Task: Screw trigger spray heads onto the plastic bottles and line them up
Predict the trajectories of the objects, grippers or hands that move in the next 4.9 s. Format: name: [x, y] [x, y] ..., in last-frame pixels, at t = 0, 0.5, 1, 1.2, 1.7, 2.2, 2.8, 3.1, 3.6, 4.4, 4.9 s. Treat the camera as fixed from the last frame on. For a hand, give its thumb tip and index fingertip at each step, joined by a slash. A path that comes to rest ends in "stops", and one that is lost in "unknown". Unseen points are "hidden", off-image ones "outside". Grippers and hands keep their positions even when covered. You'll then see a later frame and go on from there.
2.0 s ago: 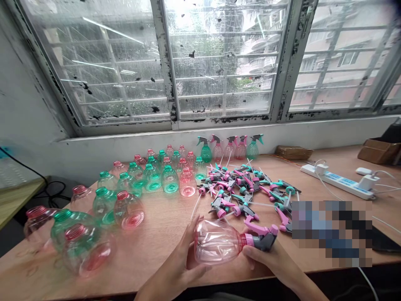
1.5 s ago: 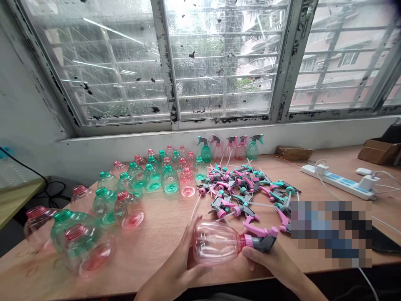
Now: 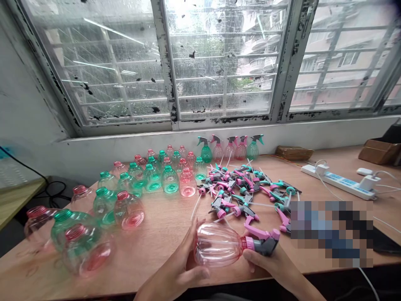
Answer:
left hand: [207, 271]/[197, 218] [204, 261]/[196, 217] [207, 267]/[199, 217] [206, 266]/[199, 219] [207, 269]/[197, 217] [207, 268]/[195, 217] [207, 271]/[197, 216] [208, 267]/[198, 217] [208, 269]/[199, 218] [210, 276]/[199, 218] [209, 276]/[199, 216]
right hand: [241, 249]/[251, 270] [243, 247]/[253, 266] [244, 246]/[252, 264] [247, 244]/[244, 241] [243, 246]/[253, 267] [242, 249]/[250, 267] [244, 246]/[251, 264] [247, 241]/[243, 238] [248, 240]/[246, 237] [251, 241]/[247, 237] [249, 246]/[245, 240]

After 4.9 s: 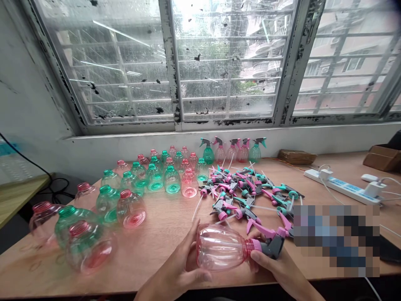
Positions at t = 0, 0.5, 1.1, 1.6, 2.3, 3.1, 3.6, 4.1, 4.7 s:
left hand: [211, 278]/[201, 217] [208, 277]/[199, 219] [209, 275]/[199, 219] [209, 274]/[202, 222] [209, 274]/[201, 221] [209, 278]/[201, 221] [211, 279]/[203, 222] [207, 269]/[202, 220] [208, 271]/[201, 220]
right hand: [251, 249]/[247, 243] [253, 240]/[250, 239] [252, 242]/[249, 241] [251, 240]/[249, 238] [250, 244]/[246, 243] [253, 241]/[252, 241] [252, 241]/[251, 243] [251, 240]/[249, 238] [249, 239]/[248, 238]

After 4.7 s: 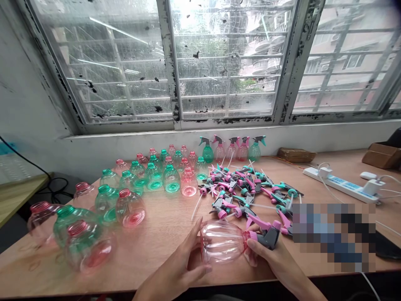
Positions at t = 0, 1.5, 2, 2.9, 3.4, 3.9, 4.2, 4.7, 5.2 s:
pink and grey trigger spray head: [268, 237] [272, 245] [271, 244] [267, 247] [271, 242] stops
right hand: [248, 238]/[247, 236] [250, 248]/[246, 241] [250, 247]/[246, 241] [246, 252]/[248, 266] [251, 243]/[247, 241] [249, 245]/[247, 246] [248, 246]/[247, 255] [248, 247]/[250, 264] [248, 246]/[246, 249]

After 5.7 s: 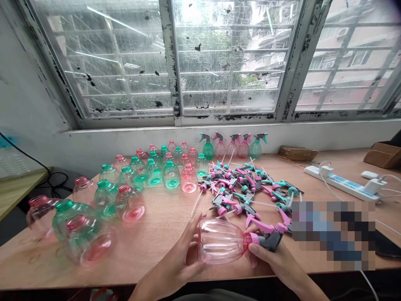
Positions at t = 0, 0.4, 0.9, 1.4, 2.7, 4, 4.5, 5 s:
left hand: [207, 262]/[201, 215] [209, 275]/[199, 215] [209, 271]/[200, 215] [210, 268]/[202, 215] [209, 271]/[202, 217] [207, 265]/[206, 219] [208, 267]/[201, 215] [208, 270]/[197, 212]
right hand: [248, 242]/[245, 246] [248, 242]/[247, 249] [251, 240]/[248, 237] [251, 238]/[248, 234] [250, 243]/[249, 239] [249, 246]/[248, 253] [246, 247]/[252, 265] [245, 245]/[251, 263]

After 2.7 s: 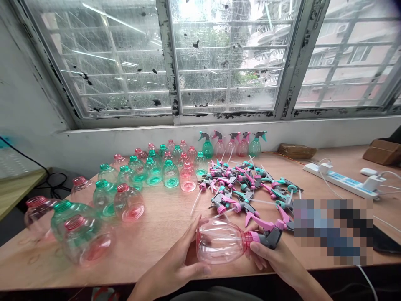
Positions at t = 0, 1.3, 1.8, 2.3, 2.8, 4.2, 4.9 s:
left hand: [209, 270]/[202, 216] [206, 264]/[205, 218] [207, 266]/[200, 214] [208, 269]/[197, 211] [206, 260]/[197, 212] [207, 269]/[194, 212] [208, 280]/[204, 221]
right hand: [250, 241]/[248, 237] [248, 244]/[248, 251] [245, 246]/[251, 263] [244, 243]/[250, 261] [246, 240]/[251, 257] [249, 241]/[246, 240] [251, 236]/[250, 238]

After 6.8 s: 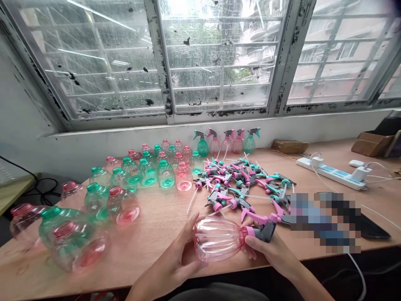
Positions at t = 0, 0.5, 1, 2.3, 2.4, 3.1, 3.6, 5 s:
left hand: [201, 264]/[197, 215] [204, 261]/[200, 215] [204, 262]/[193, 211] [205, 260]/[200, 215] [204, 255]/[197, 212] [203, 256]/[192, 210] [204, 255]/[192, 210] [207, 264]/[198, 213]
right hand: [244, 236]/[247, 251] [244, 237]/[243, 239] [244, 238]/[243, 242] [243, 241]/[251, 252] [244, 239]/[250, 252] [243, 239]/[252, 255] [242, 239]/[252, 255] [243, 239]/[251, 251]

